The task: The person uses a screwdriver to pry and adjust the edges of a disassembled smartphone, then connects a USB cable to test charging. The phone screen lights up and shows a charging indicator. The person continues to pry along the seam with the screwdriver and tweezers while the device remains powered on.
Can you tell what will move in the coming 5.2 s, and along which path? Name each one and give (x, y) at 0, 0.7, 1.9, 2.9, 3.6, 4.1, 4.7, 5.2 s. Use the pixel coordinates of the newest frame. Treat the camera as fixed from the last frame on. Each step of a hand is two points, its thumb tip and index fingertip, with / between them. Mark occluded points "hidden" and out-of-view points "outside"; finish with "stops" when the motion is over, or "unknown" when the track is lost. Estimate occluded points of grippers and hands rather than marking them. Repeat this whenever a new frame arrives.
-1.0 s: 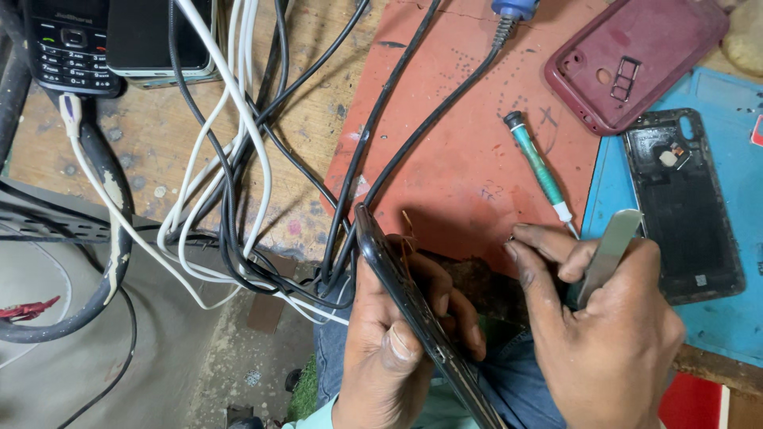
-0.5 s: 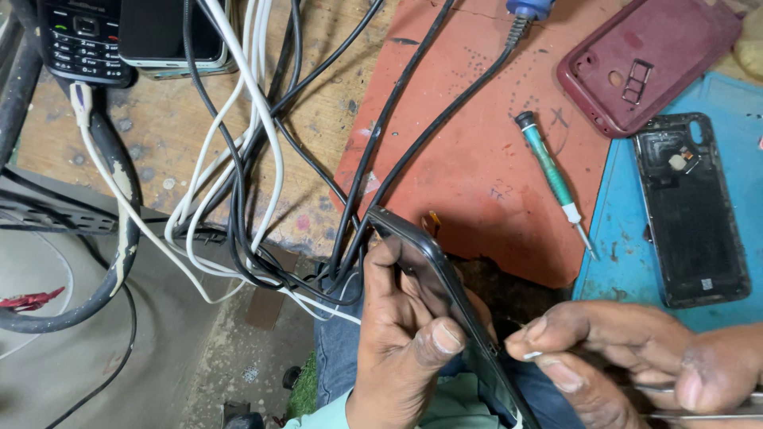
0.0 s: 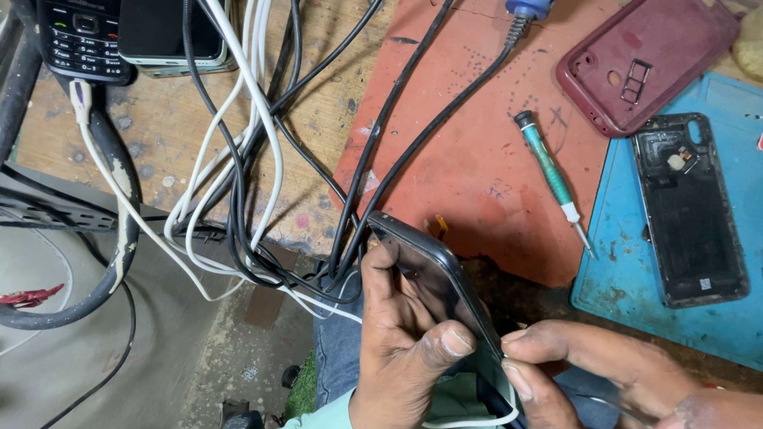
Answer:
black smartphone: (444, 304) (459, 303) (473, 302) (486, 280) (483, 283) (481, 285) (487, 286) (475, 267)
metal tweezers: (684, 402) (673, 405) (673, 265) (680, 229) (692, 237) (705, 327) (699, 257) (702, 293)
left hand: (461, 333)/(413, 236) (487, 326)/(415, 250) (498, 313)/(423, 238) (497, 276)/(442, 220) (496, 282)/(443, 217) (486, 273)/(458, 213) (496, 280)/(457, 211) (493, 262)/(443, 189)
right hand: (533, 365)/(536, 344) (647, 357)/(562, 339) (565, 322)/(622, 275) (583, 270)/(635, 244) (584, 272)/(638, 249) (580, 292)/(591, 273) (579, 281)/(658, 259) (567, 290)/(576, 260)

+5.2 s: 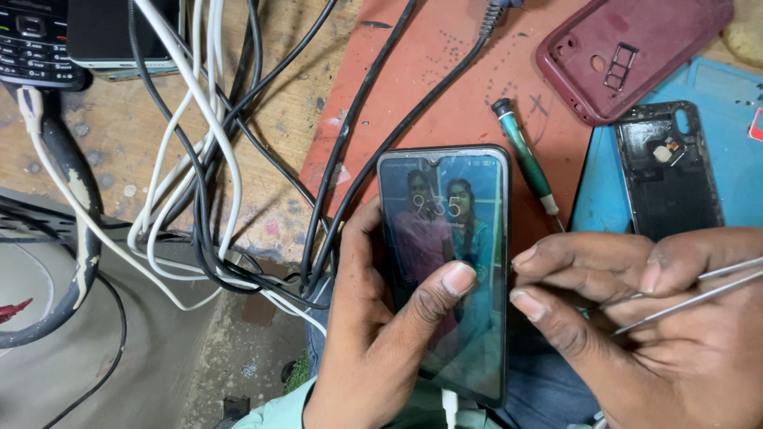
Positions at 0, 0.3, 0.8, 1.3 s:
metal tweezers: (685, 296) (678, 286) (678, 274) (693, 300)
right hand: (548, 293)/(557, 262) (541, 291)/(550, 259) (544, 284)/(564, 256) (554, 286)/(559, 285)

